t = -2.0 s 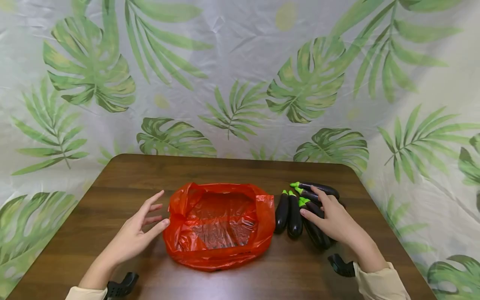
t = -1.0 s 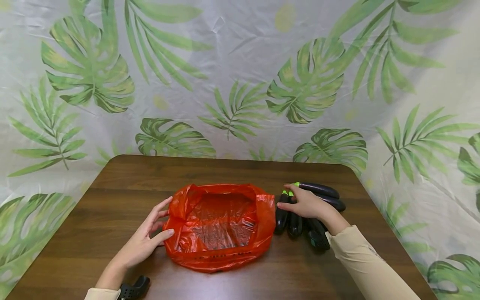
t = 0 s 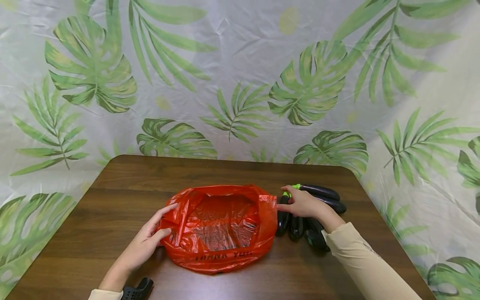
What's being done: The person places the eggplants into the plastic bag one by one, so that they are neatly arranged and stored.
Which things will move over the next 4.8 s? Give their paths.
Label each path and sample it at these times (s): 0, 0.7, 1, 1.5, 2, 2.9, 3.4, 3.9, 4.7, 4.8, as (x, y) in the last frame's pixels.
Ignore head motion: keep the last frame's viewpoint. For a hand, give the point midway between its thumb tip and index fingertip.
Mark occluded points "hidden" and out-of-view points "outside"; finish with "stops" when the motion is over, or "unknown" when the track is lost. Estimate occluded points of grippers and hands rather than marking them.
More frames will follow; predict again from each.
dark purple eggplant: (283, 215) (278, 214) (277, 213) (276, 211) (277, 211) (283, 203) (288, 190) (285, 177) (260, 167) (256, 168)
left hand: (180, 215) (170, 214) (170, 215) (170, 216) stops
right hand: (280, 197) (277, 199) (276, 199) (274, 200) (276, 201) (284, 193) (289, 180) (288, 166) (264, 157) (260, 157)

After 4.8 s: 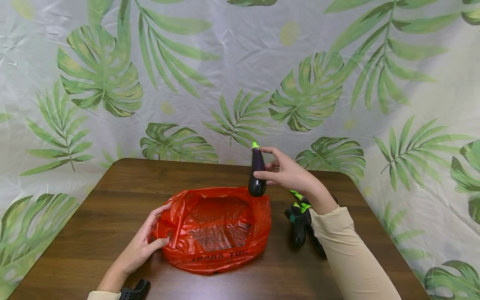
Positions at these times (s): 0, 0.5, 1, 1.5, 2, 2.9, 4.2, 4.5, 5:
dark purple eggplant: (257, 171) (239, 177) (227, 187) (215, 203) (208, 222) (199, 227) (196, 229) stops
right hand: (261, 160) (242, 166) (230, 176) (218, 191) (210, 210) (199, 216) (197, 219) (199, 218) (199, 212)

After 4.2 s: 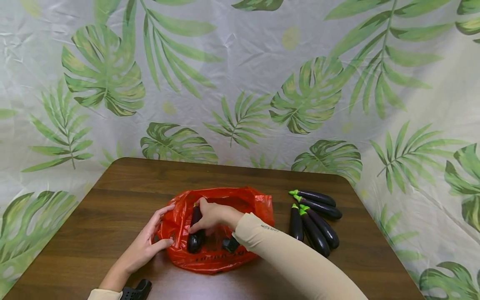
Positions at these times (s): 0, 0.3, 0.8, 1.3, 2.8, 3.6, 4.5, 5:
right hand: (197, 218) (199, 218) (199, 211) (202, 200) (251, 194) (291, 195) (297, 204) (297, 206)

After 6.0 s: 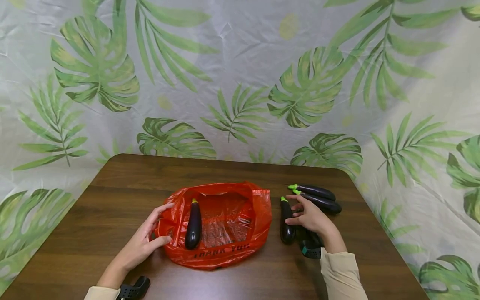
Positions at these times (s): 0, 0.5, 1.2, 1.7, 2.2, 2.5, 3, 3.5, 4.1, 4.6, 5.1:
dark purple eggplant: (287, 221) (281, 220) (277, 220) (279, 219) (285, 210) (288, 205) (289, 199) (292, 195) (290, 190) (286, 187) (280, 185)
right hand: (288, 209) (283, 209) (279, 210) (283, 209) (290, 201) (293, 195) (294, 189) (297, 187) (296, 181) (292, 178) (286, 176)

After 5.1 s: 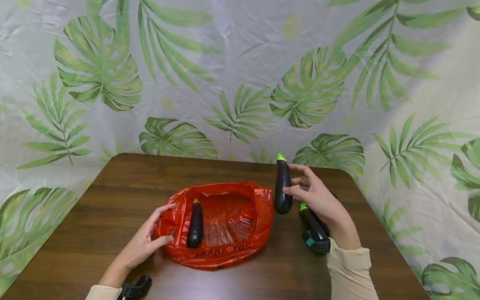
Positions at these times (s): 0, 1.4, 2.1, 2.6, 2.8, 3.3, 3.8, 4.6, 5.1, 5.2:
dark purple eggplant: (283, 185) (258, 189) (242, 195) (232, 200) (228, 203) (225, 218) (223, 226) (215, 225) stops
right hand: (288, 176) (262, 179) (243, 185) (231, 190) (228, 194) (223, 207) (222, 216) (214, 214) stops

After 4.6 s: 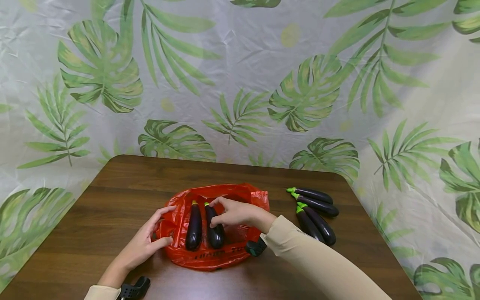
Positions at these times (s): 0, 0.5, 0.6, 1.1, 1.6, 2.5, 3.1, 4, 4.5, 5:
right hand: (213, 215) (211, 212) (210, 213) (206, 215) (206, 215) (209, 209) (223, 204) (257, 192) (272, 193) (287, 195)

